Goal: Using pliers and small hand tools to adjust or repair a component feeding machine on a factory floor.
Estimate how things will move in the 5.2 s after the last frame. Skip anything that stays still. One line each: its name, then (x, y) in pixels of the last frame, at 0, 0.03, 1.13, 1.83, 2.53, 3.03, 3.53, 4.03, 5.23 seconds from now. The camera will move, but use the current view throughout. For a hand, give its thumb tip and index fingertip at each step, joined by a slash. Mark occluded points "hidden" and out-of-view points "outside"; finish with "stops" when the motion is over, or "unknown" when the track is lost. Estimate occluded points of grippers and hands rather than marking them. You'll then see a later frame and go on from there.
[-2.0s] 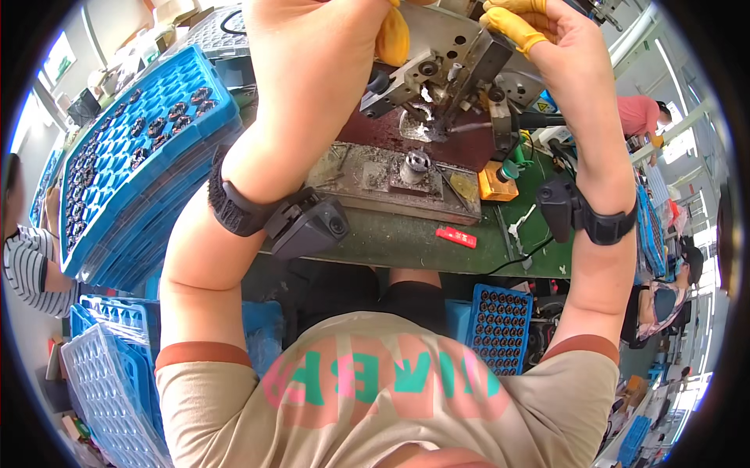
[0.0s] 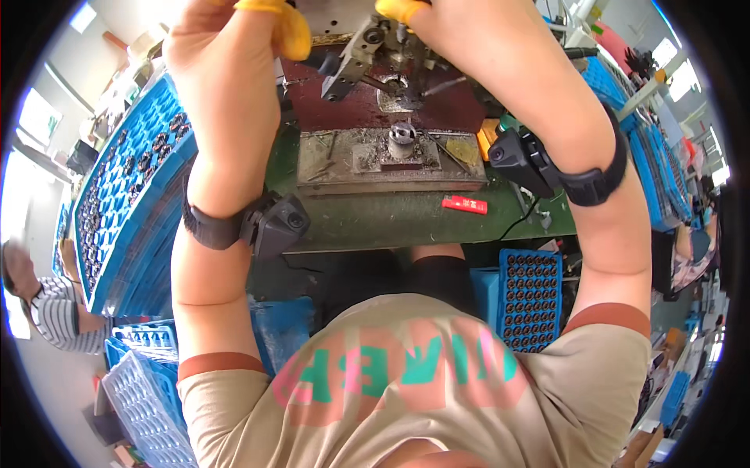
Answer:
left hand: outside outside (279, 136)/(281, 120) (345, 78)/(354, 66) (349, 73)/(370, 71) (336, 77)/(364, 67) (323, 73)/(345, 62) (314, 76)/(337, 64) (262, 94)/(269, 94)
right hand: outside outside (437, 223)/(433, 215) (440, 222)/(436, 215) (439, 222)/(436, 214) (439, 223)/(436, 215) (436, 223)/(434, 215) (436, 226)/(433, 217) (446, 226)/(441, 226)

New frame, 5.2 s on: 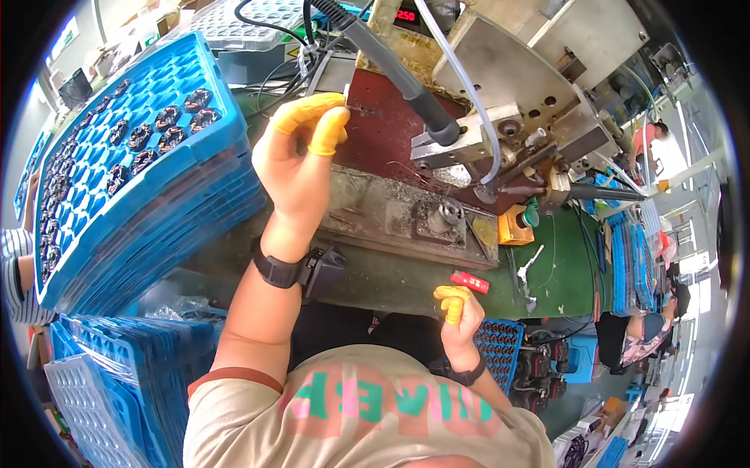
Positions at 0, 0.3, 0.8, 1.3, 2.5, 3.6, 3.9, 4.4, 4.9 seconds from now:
left hand: (332, 112)/(336, 113) (348, 132)/(354, 136) (325, 127)/(338, 123) (333, 117)/(330, 104) (346, 122)/(341, 107) (310, 113)/(326, 105) (291, 113)/(304, 102) (291, 231)/(292, 219) (270, 226)/(271, 215)

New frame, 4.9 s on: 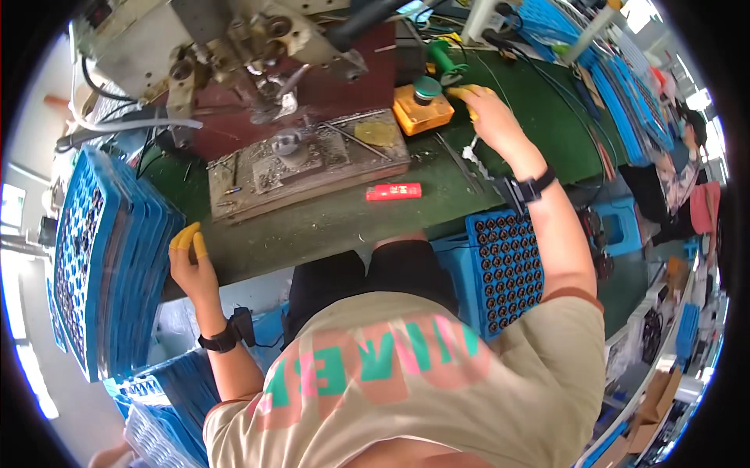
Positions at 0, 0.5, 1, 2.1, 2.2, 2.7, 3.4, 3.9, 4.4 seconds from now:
black L-shaped hex key: hidden hidden hidden (247, 105) (252, 105) (268, 85) (261, 86) (245, 83) (251, 73)
soldering iron with metal clamp bracket: (170, 117) (170, 117) (170, 117) (170, 117) (170, 117) (170, 117) (170, 117) (170, 117) (206, 99)
left hand: (198, 236)/(195, 227) (196, 239)/(196, 230) (197, 241)/(195, 234) (198, 110)/(172, 90) (208, 107)/(182, 86) (206, 96)/(182, 84) (208, 90)/(183, 82) (199, 115)/(171, 104) (237, 129)/(196, 116)
right hand: (476, 112)/(459, 94) (445, 110)/(442, 100) (385, 134)/(389, 125) (294, 119)/(296, 101) (291, 118)/(293, 100) (300, 109)/(298, 86) (328, 116)/(295, 81) (323, 108)/(293, 81) (317, 93)/(281, 72)

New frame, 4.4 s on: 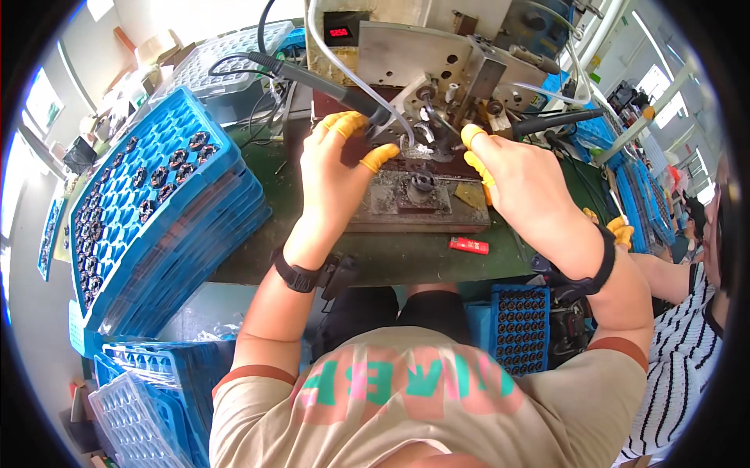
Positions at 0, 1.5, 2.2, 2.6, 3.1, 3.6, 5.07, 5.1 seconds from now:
black L-shaped hex key: (443, 121) (460, 113) (498, 126) (457, 123) (445, 129) (446, 125) (455, 113) (455, 113)
soldering iron with metal clamp bracket: (380, 115) (388, 114) (384, 114) (379, 115) (317, 84) (317, 84) (381, 117) (381, 117)
socket bolt with washer: (425, 94) (438, 91) (439, 90) (438, 92) (428, 92) (428, 92) (445, 94) (445, 94)
left hand: (392, 153)/(363, 124) (398, 150)/(380, 126) (396, 146)/(377, 121) (394, 151)/(374, 125) (424, 135)/(430, 108) (429, 126)/(432, 108) (393, 146)/(380, 128) (394, 146)/(380, 129)
right hand: (486, 160)/(467, 133) (483, 158)/(473, 122) (534, 167)/(520, 134) (480, 160)/(462, 139) (458, 160)/(446, 133) (463, 158)/(455, 126) (475, 150)/(460, 113) (475, 150)/(459, 113)

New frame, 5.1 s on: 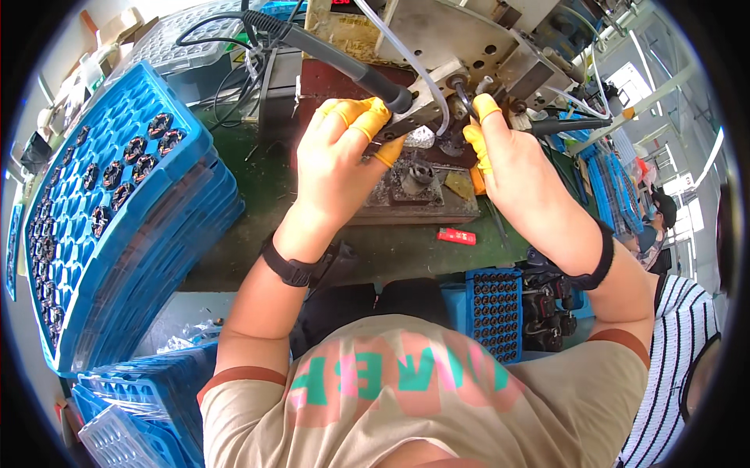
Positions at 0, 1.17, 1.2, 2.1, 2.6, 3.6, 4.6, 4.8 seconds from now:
black L-shaped hex key: (466, 103) (461, 80) (458, 77) (509, 88) (506, 128) (486, 94) (475, 242) (471, 236)
soldering iron with metal clamp bracket: (401, 102) (392, 102) (394, 101) (393, 103) (386, 101) (388, 103) (300, 170) (309, 168)
socket bolt with washer: (457, 81) hidden hidden (448, 84) (438, 76) (443, 80) hidden hidden
left hand: (394, 134)/(385, 113) (389, 133)/(383, 106) (388, 133)/(382, 107) (378, 131)/(367, 105) (379, 130)/(365, 109) (382, 136)/(370, 116) (310, 196)/(291, 179) (319, 183)/(300, 174)
right hand: (484, 144)/(472, 103) (543, 72)/(518, 51) (538, 69)/(515, 50) (581, 92)/(567, 72) (586, 141)/(561, 113) (539, 95)/(513, 66) (525, 228)/(512, 204) (498, 240)/(496, 221)

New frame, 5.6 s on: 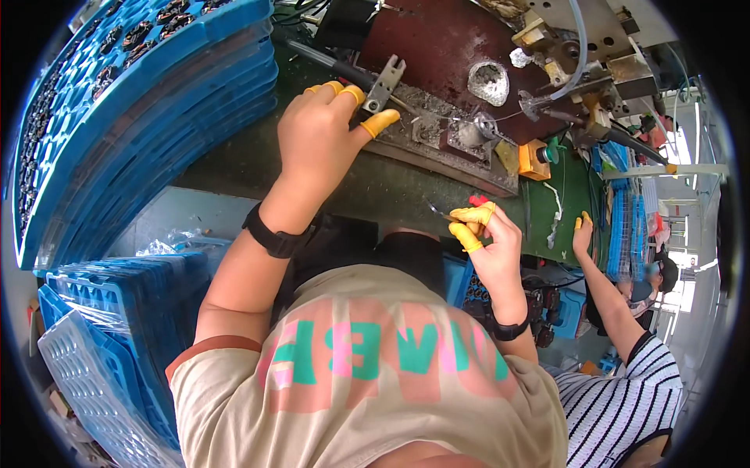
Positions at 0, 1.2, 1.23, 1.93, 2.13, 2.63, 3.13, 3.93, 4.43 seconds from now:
black L-shaped hex key: (445, 215) hidden hidden hidden (432, 221) (441, 223) (439, 221) (428, 218) (424, 214)
soldering iron with metal clamp bracket: (377, 88) hidden hidden (287, 93) stops
socket bolt with washer: hidden hidden hidden hidden hidden hidden hidden (551, 80) (467, 44)
left hand: (384, 116)/(357, 103) (444, 437)/(449, 425) (436, 443)/(440, 432) (462, 301)/(461, 291) (442, 97)/(447, 84) (526, 72)/(515, 57) (542, 66)/(530, 66) (528, 88)/(503, 63) (507, 68)/(492, 43)
right hand: (456, 228)/(461, 216) (556, 259)/(571, 245) (558, 265)/(573, 251) (455, 239)/(464, 224) (451, 229)/(453, 222) (454, 231)/(455, 224) (451, 229)/(453, 222) (445, 230)/(448, 223) (440, 232)/(445, 222)

